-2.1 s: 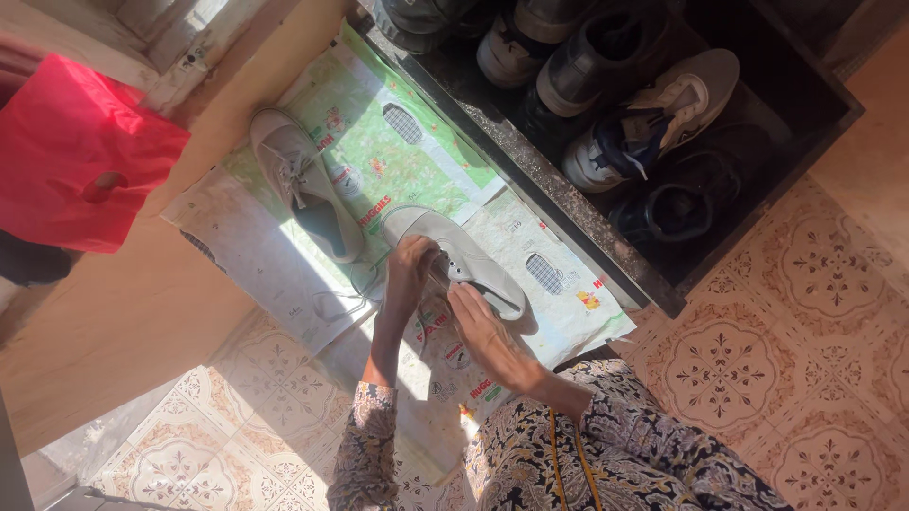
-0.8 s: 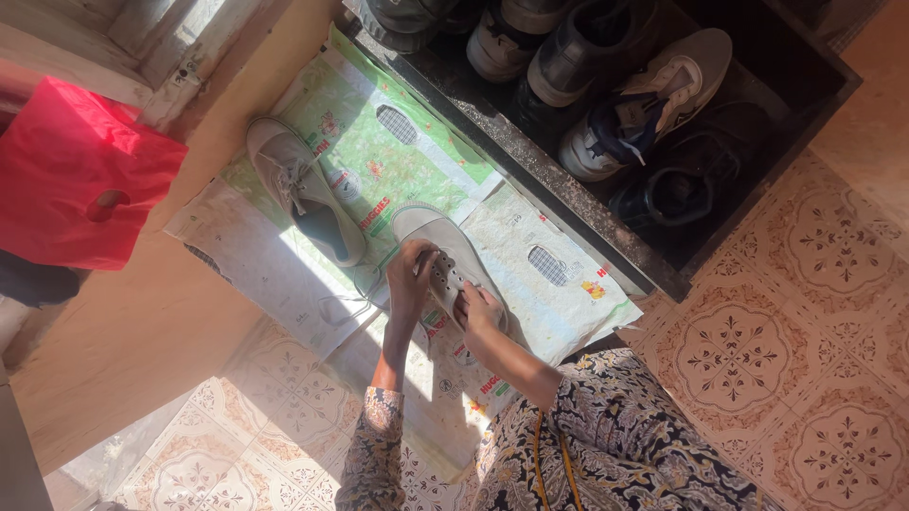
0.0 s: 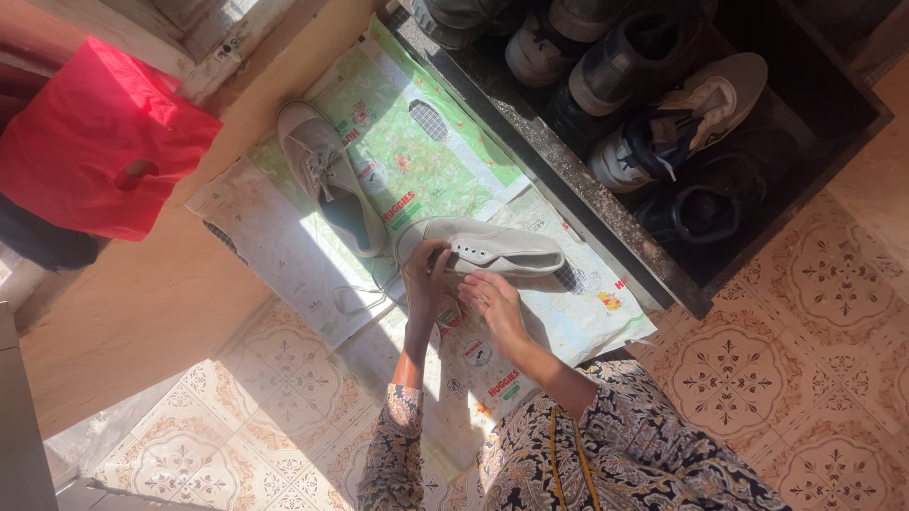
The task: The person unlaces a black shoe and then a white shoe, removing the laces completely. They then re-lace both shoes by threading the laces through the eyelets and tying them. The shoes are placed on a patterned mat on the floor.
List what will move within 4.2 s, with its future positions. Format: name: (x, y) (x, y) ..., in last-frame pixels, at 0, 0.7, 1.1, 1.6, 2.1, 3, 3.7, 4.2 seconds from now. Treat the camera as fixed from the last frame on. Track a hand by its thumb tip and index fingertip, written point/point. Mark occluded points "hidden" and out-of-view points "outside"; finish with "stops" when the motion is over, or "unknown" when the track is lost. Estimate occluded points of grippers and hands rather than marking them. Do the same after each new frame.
light grey canvas shoe: (479, 248) (478, 243) (485, 248) (484, 247) (484, 245) (489, 246) (483, 279) (477, 291)
grey shoelace: (442, 291) (484, 262) (473, 270) (463, 264) (465, 261) (487, 268) (494, 289) (485, 312)
left hand: (446, 251)/(444, 245) (477, 266)/(480, 254) (473, 271)/(474, 265) (460, 250)/(460, 241) (463, 250)/(467, 237) (463, 255)/(457, 231) (536, 325)/(530, 315) (501, 341)/(497, 331)
right hand: (483, 275)/(471, 272) (505, 261)/(491, 261) (480, 243)/(478, 245) (485, 259)/(475, 250) (485, 254)/(475, 245) (506, 271)/(503, 274) (543, 284)/(532, 274) (514, 275)/(488, 261)

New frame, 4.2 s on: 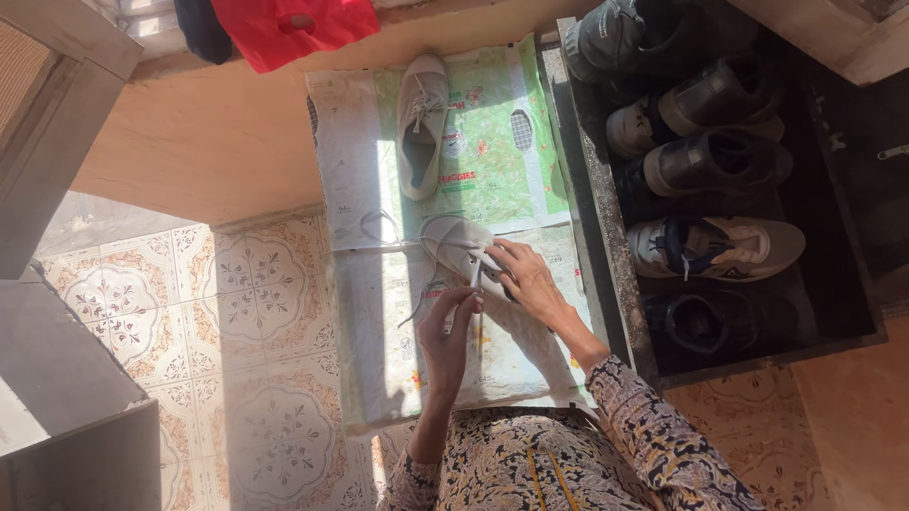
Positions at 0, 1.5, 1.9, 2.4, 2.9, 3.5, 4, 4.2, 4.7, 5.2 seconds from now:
light grey canvas shoe: (476, 257) (454, 231) (454, 231) (455, 231) (453, 239) (461, 236) stops
grey shoelace: (474, 270) (466, 232) (471, 235) (474, 231) (485, 234) (443, 217) (432, 227) (439, 230) (423, 239) (425, 238)
left hand: (472, 301)/(474, 290) (468, 250)/(469, 245) (467, 251)/(468, 246) (464, 260)/(458, 240) (462, 280)/(438, 251) (416, 276)/(414, 268) (364, 242)/(361, 214) (359, 222)/(366, 211) (439, 265)/(448, 262) (424, 260)/(417, 244)
right hand: (506, 278)/(493, 251) (481, 257)/(482, 242) (483, 252)/(479, 244) (496, 230)/(494, 230) (543, 228)/(546, 217) (442, 291)/(445, 263) (459, 276)/(450, 262) (484, 256)/(475, 250) (477, 246)/(464, 237) (466, 264)/(458, 258)

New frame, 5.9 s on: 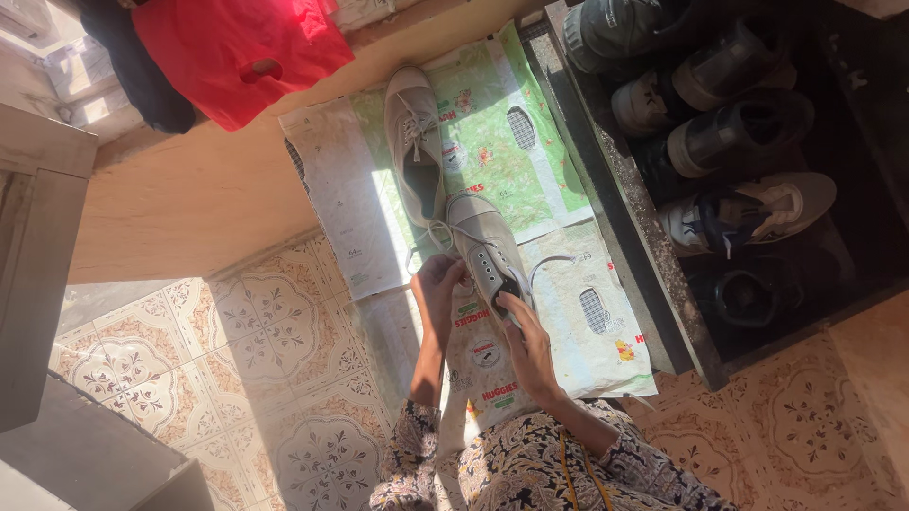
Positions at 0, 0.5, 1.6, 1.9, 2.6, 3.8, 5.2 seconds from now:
light grey canvas shoe: (491, 263) (490, 261) (486, 281) (485, 282) (477, 273) (473, 269) (484, 268)
grey shoelace: (446, 243) (465, 244) (502, 290) (459, 260) (459, 262) (462, 261) (499, 284)
left hand: (460, 262)/(461, 259) (476, 259)/(473, 255) (476, 287)/(456, 273) (482, 291)/(465, 276) (474, 284)/(461, 267) (470, 272)/(450, 264) (474, 278)/(471, 259)
right hand: (511, 323)/(503, 298) (498, 281)/(493, 274) (600, 285)/(596, 295) (497, 293)/(499, 271) (497, 309)/(495, 291) (480, 286)/(475, 265) (536, 289)/(522, 278)

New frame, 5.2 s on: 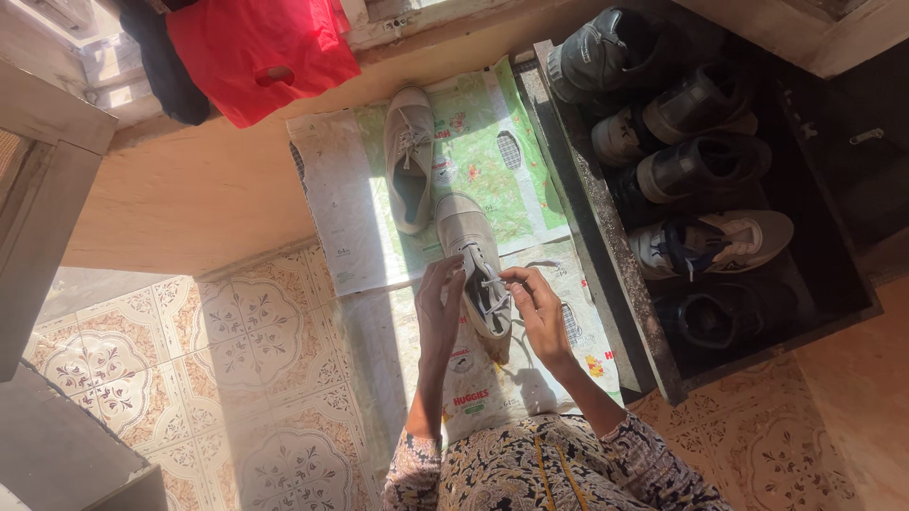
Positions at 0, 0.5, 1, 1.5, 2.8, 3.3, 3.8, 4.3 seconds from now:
grey shoelace: (484, 280) (467, 288) (465, 274) (481, 270) (494, 279) (505, 280) (505, 271) (492, 293)
left hand: (462, 274)/(460, 255) (482, 321)/(479, 312) (322, 287)/(325, 282) (467, 257)/(463, 249) (469, 248)/(468, 240) (458, 254)/(468, 227) (466, 297)/(450, 279) (441, 326)/(456, 321)
right hand: (518, 286)/(506, 276) (512, 276)/(462, 272) (525, 284)/(516, 279) (495, 283)/(498, 284) (516, 290)/(513, 304) (547, 308)/(541, 318) (574, 281)/(572, 267) (466, 355)/(453, 320)

